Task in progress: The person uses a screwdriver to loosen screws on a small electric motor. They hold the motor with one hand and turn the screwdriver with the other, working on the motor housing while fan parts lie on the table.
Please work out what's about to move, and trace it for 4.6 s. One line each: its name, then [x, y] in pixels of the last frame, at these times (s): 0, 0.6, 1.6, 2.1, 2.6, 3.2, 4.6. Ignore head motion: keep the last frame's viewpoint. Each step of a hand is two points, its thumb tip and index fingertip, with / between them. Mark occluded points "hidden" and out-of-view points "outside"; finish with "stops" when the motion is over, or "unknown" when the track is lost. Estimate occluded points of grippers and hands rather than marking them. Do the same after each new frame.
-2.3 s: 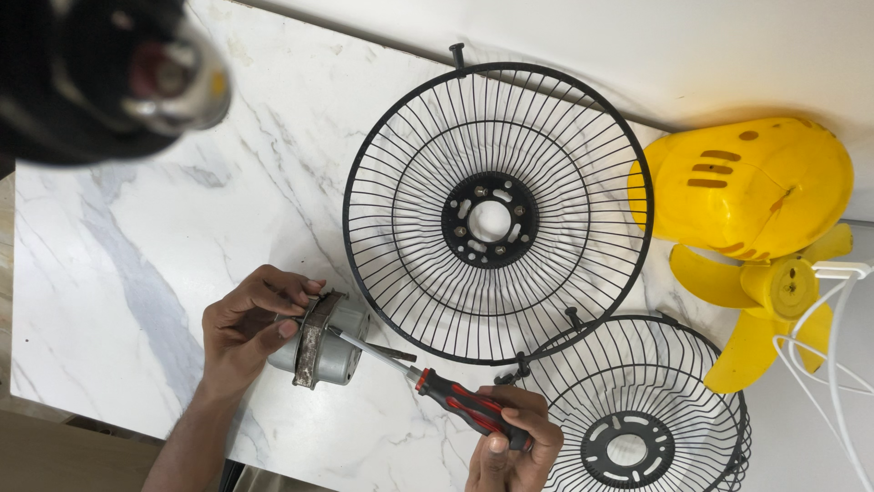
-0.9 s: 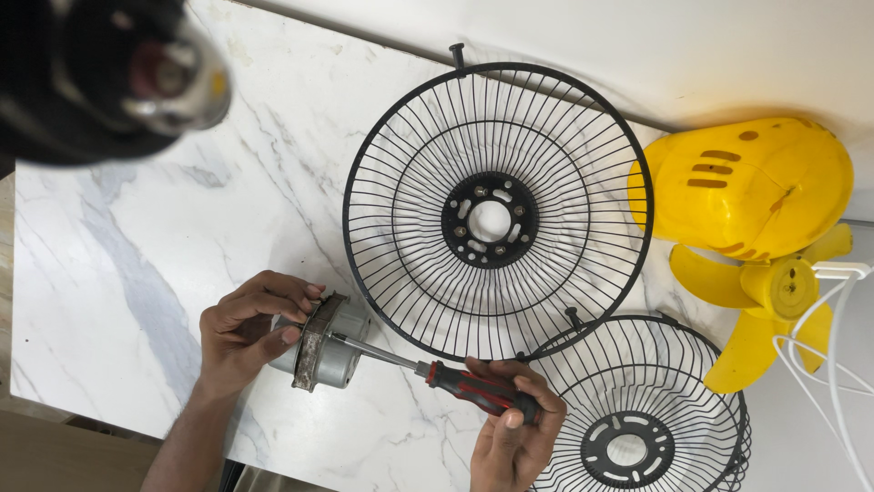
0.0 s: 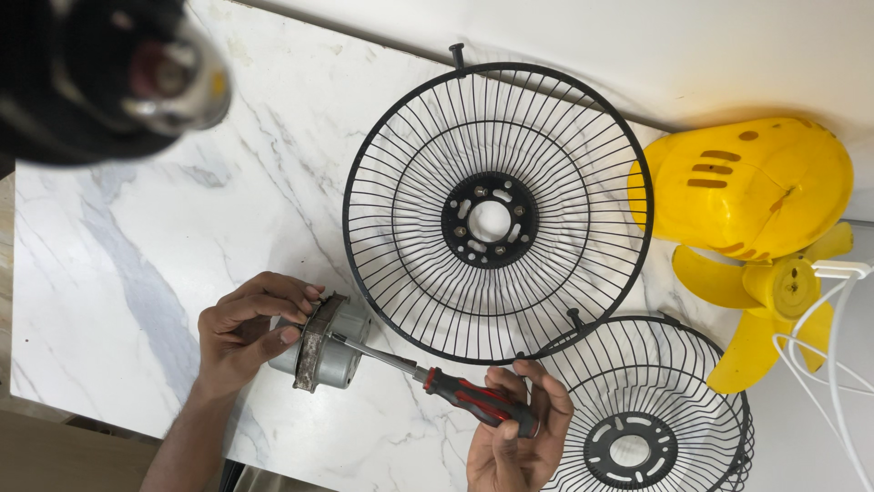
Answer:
red and black screwdriver: [442, 384] [443, 389] [442, 385] [442, 384] [440, 386] [444, 380] [465, 433]
right hand: [513, 412]/[540, 374] [515, 431]/[520, 398] [501, 419]/[528, 396] [498, 418]/[510, 412] [506, 410]/[523, 389] [507, 413]/[525, 396] [553, 430]/[573, 416]

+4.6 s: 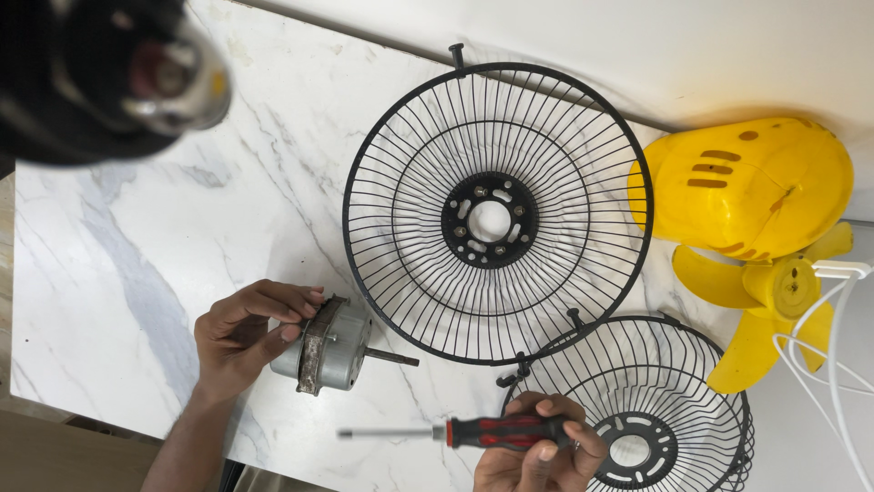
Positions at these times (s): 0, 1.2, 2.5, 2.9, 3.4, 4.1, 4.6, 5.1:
red and black screwdriver: [464, 433] [417, 412] [463, 397] [476, 401] [493, 411] [493, 478] [463, 458] [450, 411]
long metal screw: hidden [333, 349] hidden hidden [465, 357] stops
left hand: [296, 328]/[294, 322] [289, 328]/[291, 321] [390, 400]/[390, 381] [428, 410]/[438, 379] [402, 431]/[415, 405] [311, 392]/[313, 315] [311, 392]/[305, 302] [301, 386]/[320, 301]
right hand: [552, 430]/[572, 417] [335, 364]/[346, 339] [448, 370]/[459, 370] [459, 370]/[468, 370] [474, 372]/[486, 373] [428, 436]/[433, 428] [378, 434]/[368, 418] [355, 381]/[349, 352]

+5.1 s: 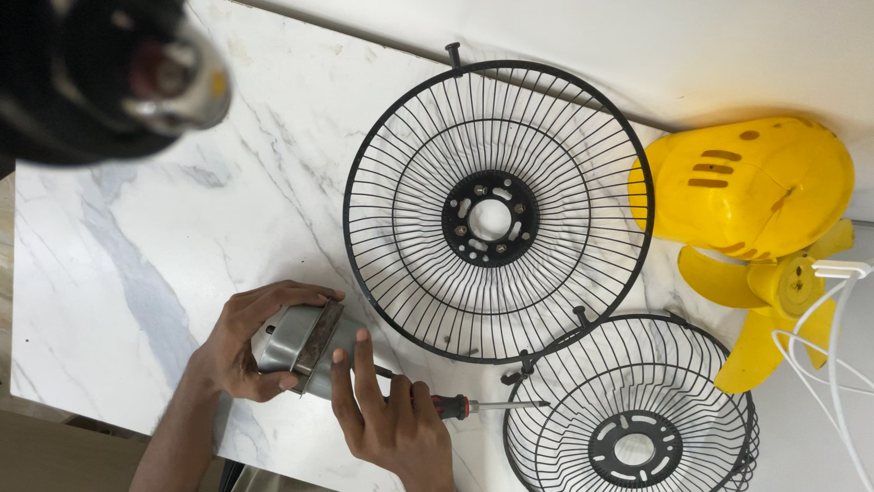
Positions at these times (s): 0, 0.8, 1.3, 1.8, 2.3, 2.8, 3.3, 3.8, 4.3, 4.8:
gray electric motor: [311, 347] [315, 331] [318, 323] [323, 320] [322, 321] [317, 327] stops
red and black screwdriver: [452, 407] [449, 439] [473, 476] [416, 472] [409, 385] [467, 382] [489, 388] [494, 422] [501, 433] [464, 386]
black wire fan grille: [492, 219] [492, 219] [492, 219] [492, 219] [492, 219] [492, 219] [500, 219] [466, 226] [377, 189] [228, 138]
left hand: [303, 382]/[323, 298] [310, 397]/[315, 296] [326, 363]/[317, 283] [318, 356]/[318, 277] [327, 357]/[314, 286] [341, 391]/[311, 327] [439, 375]/[446, 344] [389, 371]/[397, 342] [323, 332]/[321, 323] [243, 261]/[262, 258]
right hand: [357, 377]/[351, 348] [385, 437]/[372, 422] [426, 458]/[425, 445] [491, 490]/[501, 471] [411, 428]/[437, 374] [460, 414]/[501, 392] [484, 422]/[518, 401] [492, 443]/[514, 427] [495, 446]/[519, 427] [459, 420]/[496, 398]

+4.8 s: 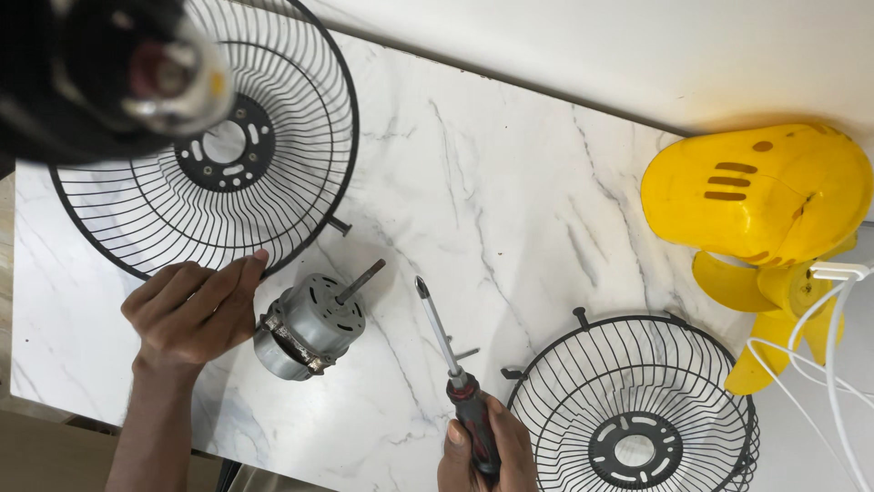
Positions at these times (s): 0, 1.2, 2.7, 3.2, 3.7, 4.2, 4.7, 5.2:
gray electric motor: [309, 327] [304, 326] [342, 272] [345, 271] [342, 272] stops
red and black screwdriver: [463, 390] [448, 365] [421, 382] [440, 367] [440, 366] [438, 366] [441, 366] [448, 357]
black wire fan grille: [223, 141] [127, 158] stops
left hand: [239, 264]/[258, 261] [312, 372]/[297, 284] [318, 307]/[298, 297] [319, 307]/[309, 300] [322, 301]/[309, 296] [318, 307]/[303, 299] [322, 303]/[305, 301] [324, 310]/[305, 301]
right hand: [458, 425]/[495, 402] [441, 395]/[479, 374] [434, 409]/[451, 381] [452, 389]/[465, 364] [453, 385]/[466, 360] [453, 390]/[477, 363] [477, 393]/[497, 373] [503, 375]/[536, 359]

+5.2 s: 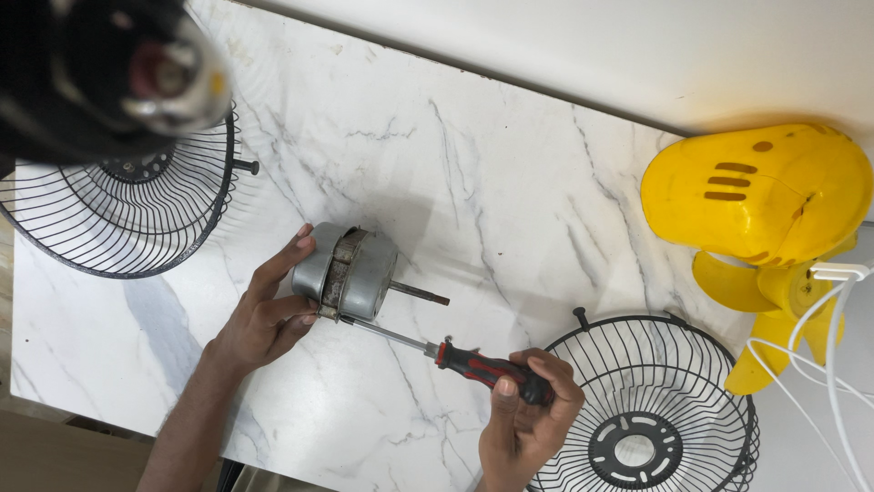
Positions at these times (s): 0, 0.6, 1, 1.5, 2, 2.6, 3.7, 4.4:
gray electric motor: [344, 272] [343, 272] [343, 272] [342, 272] [339, 272] [341, 267] [289, 253] [291, 252]
red and black screwdriver: [449, 357] [447, 359] [449, 358] [450, 354] [437, 354] [429, 356] [393, 331] [400, 331]
left hand: [326, 311]/[307, 301] [323, 304]/[301, 298] [326, 307]/[304, 301] [323, 306]/[305, 301] [312, 306]/[292, 300] [345, 316]/[329, 268] [266, 285]/[247, 274] [268, 288]/[251, 284]
right hand: [504, 375]/[537, 359] [517, 376]/[542, 359] [515, 388]/[541, 358] [521, 379]/[532, 356] [495, 383]/[521, 358] [482, 386]/[511, 366] [449, 346]/[478, 328] [459, 339]/[475, 327]

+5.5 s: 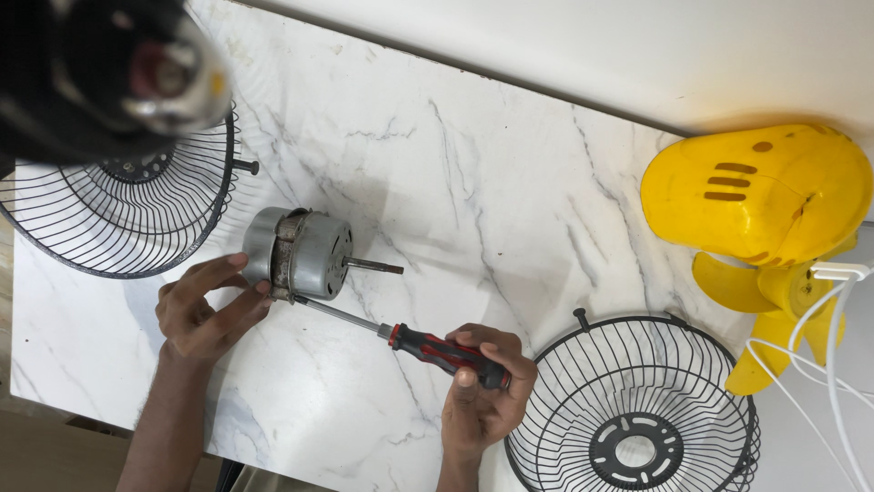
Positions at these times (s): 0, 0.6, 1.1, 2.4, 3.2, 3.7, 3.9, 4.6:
right hand: [460, 368]/[486, 347] [456, 360]/[493, 339] [469, 351]/[493, 333] [467, 354]/[486, 339] [456, 369]/[482, 341] [456, 373]/[482, 345] [461, 356]/[494, 324] [449, 352]/[482, 348]

